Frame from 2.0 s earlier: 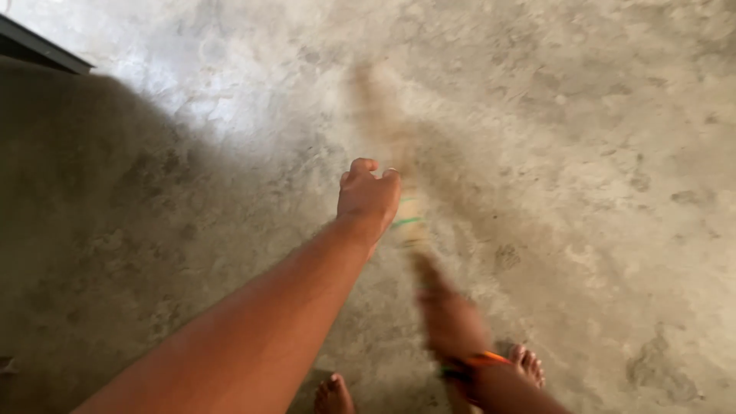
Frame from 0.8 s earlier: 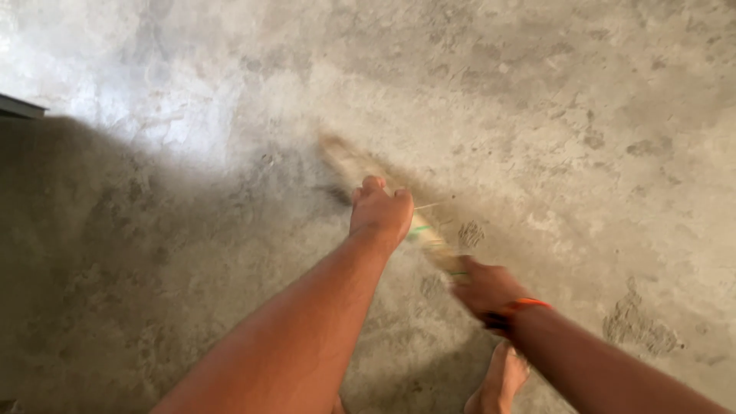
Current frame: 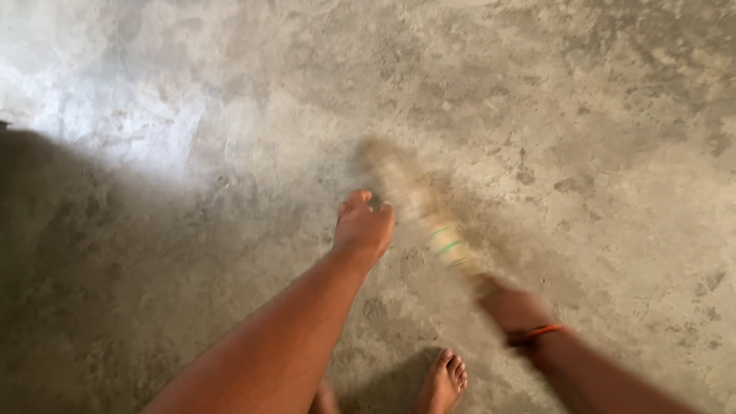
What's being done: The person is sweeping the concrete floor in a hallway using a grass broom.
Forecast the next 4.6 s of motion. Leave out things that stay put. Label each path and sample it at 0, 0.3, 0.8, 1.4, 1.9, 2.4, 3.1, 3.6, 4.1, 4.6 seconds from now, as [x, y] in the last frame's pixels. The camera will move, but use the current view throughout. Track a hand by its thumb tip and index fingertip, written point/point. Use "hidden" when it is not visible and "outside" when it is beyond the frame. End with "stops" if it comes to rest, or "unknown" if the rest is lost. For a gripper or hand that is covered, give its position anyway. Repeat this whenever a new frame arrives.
grass broom with green ties: [465, 265] [526, 243] [502, 303] [427, 266] [572, 221] [508, 209] [461, 190] [524, 139] [515, 140] [451, 149]
left hand: [385, 209]/[362, 197] [375, 204]/[356, 193] [377, 204]/[358, 195] [386, 193]/[369, 186] [399, 173]/[381, 167] [436, 156]/[416, 151] [445, 114]/[424, 114] [441, 100]/[422, 102] [453, 91]/[433, 94] [459, 85]/[438, 88]
right hand: [480, 305]/[483, 286] [519, 272]/[535, 264] [525, 343]/[520, 312] [447, 290]/[452, 271] [564, 253]/[581, 234] [516, 235]/[521, 218] [470, 217]/[473, 206] [521, 167]/[524, 164] [518, 157]/[520, 154] [452, 159]/[455, 154]

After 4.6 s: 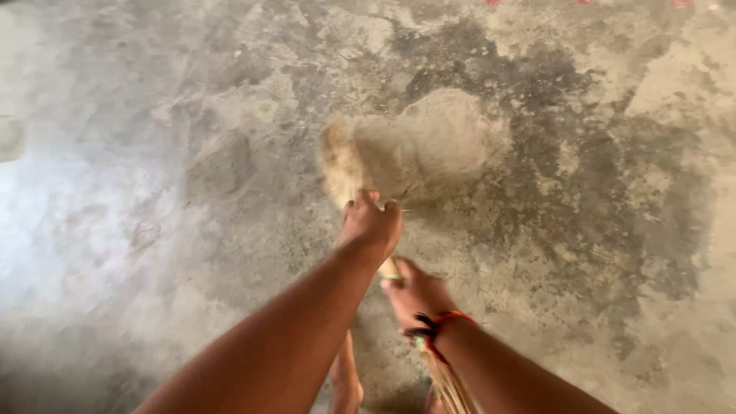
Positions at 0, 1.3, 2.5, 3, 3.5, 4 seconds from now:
grass broom with green ties: [386, 262] [509, 207] [399, 153] [562, 141] [432, 138] [511, 94]
left hand: [387, 206]/[369, 197] [367, 148]/[348, 145] [388, 107]/[369, 107] [387, 96]/[367, 96] [434, 69]/[414, 68] [424, 66]/[403, 65]
right hand: [386, 281]/[393, 262] [500, 223]/[506, 214] [406, 172]/[414, 155] [546, 166]/[561, 148] [435, 155]/[439, 141] [498, 122]/[512, 100]

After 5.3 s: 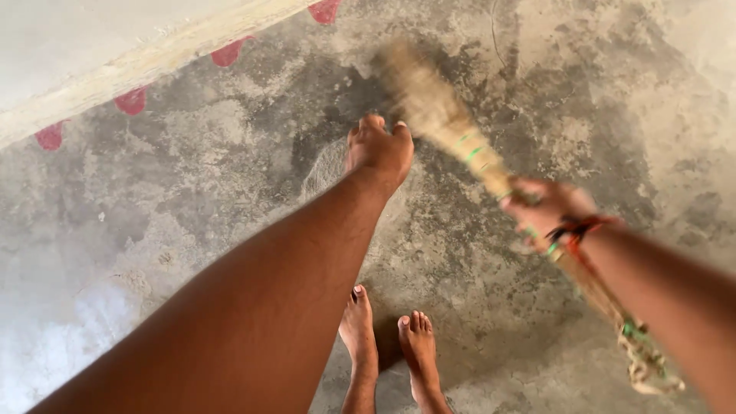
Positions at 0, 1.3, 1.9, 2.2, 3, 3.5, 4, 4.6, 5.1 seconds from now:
grass broom with green ties: [491, 175] [496, 240] [419, 227] [512, 208] [544, 189] [448, 227] [453, 210] [542, 203] [516, 227]
left hand: [399, 128]/[376, 122] [398, 149]/[378, 146] [400, 157]/[379, 151] [381, 169]/[360, 161] [392, 156]/[370, 149] [394, 159]/[371, 152] [408, 162]/[385, 150] [394, 166]/[371, 159] [405, 192]/[381, 185]
right hand: [505, 207]/[506, 182] [515, 268]/[516, 245] [442, 274]/[447, 233] [516, 247]/[523, 211] [525, 227]/[536, 197] [458, 263]/[460, 227] [469, 245]/[470, 213] [538, 240]/[546, 214] [528, 260]/[528, 233]

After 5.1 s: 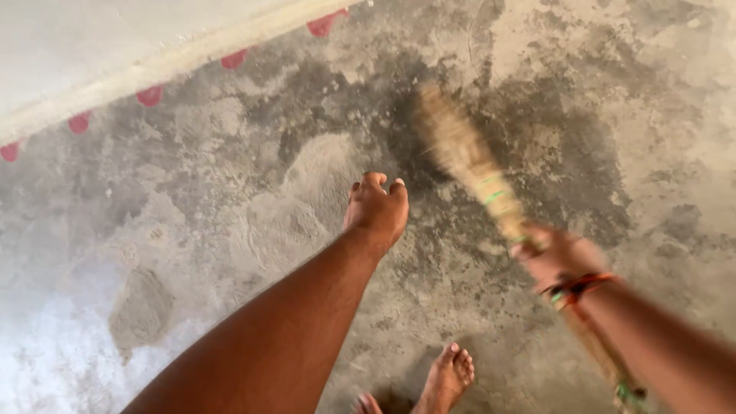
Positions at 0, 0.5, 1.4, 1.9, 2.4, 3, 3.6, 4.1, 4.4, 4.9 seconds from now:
grass broom with green ties: [508, 219] [457, 239] [453, 292] [572, 255] [557, 290] [448, 355] [495, 368] [654, 327] outside [565, 357]
left hand: [399, 182]/[379, 178] [402, 200]/[381, 194] [425, 222]/[404, 212] [432, 222]/[409, 210] [421, 234]/[397, 224] [432, 268]/[408, 257] [439, 301]/[410, 284] [440, 308]/[413, 292] [450, 322]/[420, 304] [451, 325]/[425, 306]
right hand: [519, 250]/[520, 225] [462, 270]/[464, 242] [474, 326]/[474, 292] [568, 299]/[576, 268] [570, 329]/[572, 299] [466, 390]/[459, 357] outside/[535, 376] [663, 376]/[667, 341] outside outside/[565, 381]

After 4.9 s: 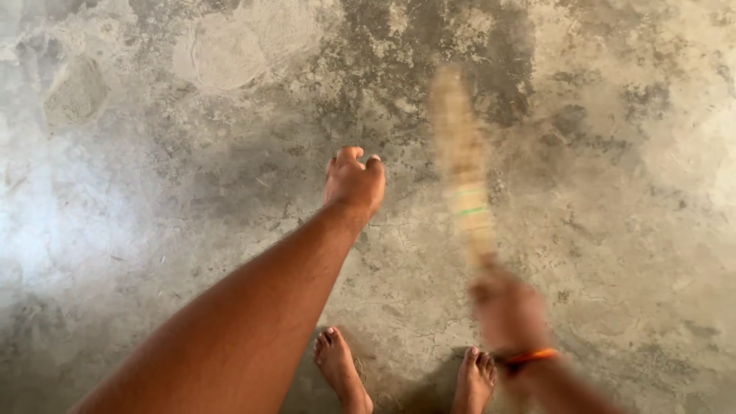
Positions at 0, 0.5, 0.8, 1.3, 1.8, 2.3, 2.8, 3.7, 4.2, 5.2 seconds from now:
grass broom with green ties: [478, 239] [430, 285] [521, 241] [422, 284] [419, 288] [539, 292] [403, 395] [514, 394] [536, 366] [596, 238]
left hand: [373, 160]/[357, 152] [377, 181]/[362, 166] [376, 181]/[363, 166] [379, 194]/[361, 179] [379, 238]/[359, 219] [382, 271]/[363, 248] [398, 308]/[376, 285] [426, 315]/[400, 288] [495, 299]/[466, 274] [516, 215]/[489, 195]
right hand: [472, 284]/[475, 263] [443, 321]/[443, 297] [512, 283]/[526, 262] [433, 313]/[434, 290] [433, 335]/[433, 295] [532, 334]/[545, 303] outside/[421, 399] outside/[529, 412] [570, 403]/[557, 366] [592, 270]/[590, 252]

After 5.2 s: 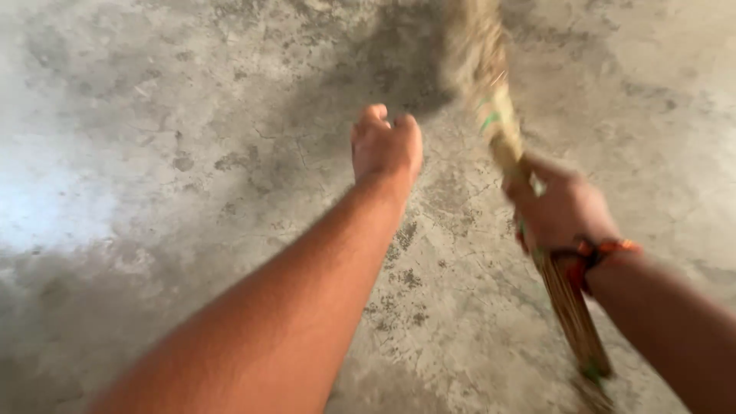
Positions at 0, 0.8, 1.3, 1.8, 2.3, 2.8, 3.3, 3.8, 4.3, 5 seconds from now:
grass broom with green ties: [506, 149] [519, 87] [544, 124] [463, 171] [539, 122] [602, 109] [429, 162] [481, 139] [555, 123] [558, 126]
left hand: [400, 118]/[379, 110] [388, 108]/[371, 110] [378, 110]/[356, 115] [375, 104]/[356, 103] [375, 94]/[370, 99] [374, 95]/[360, 97] [370, 98]/[359, 104] [357, 94]/[354, 105] [358, 98]/[352, 110] [350, 99]/[339, 105]
right hand: [504, 190]/[508, 176] [512, 147]/[519, 121] [538, 159]/[538, 151] [498, 210]/[500, 180] [562, 182]/[565, 137] [606, 144]/[632, 118] [456, 197]/[462, 163] [491, 189]/[503, 145] [547, 152]/[558, 129] [558, 166]/[570, 146]

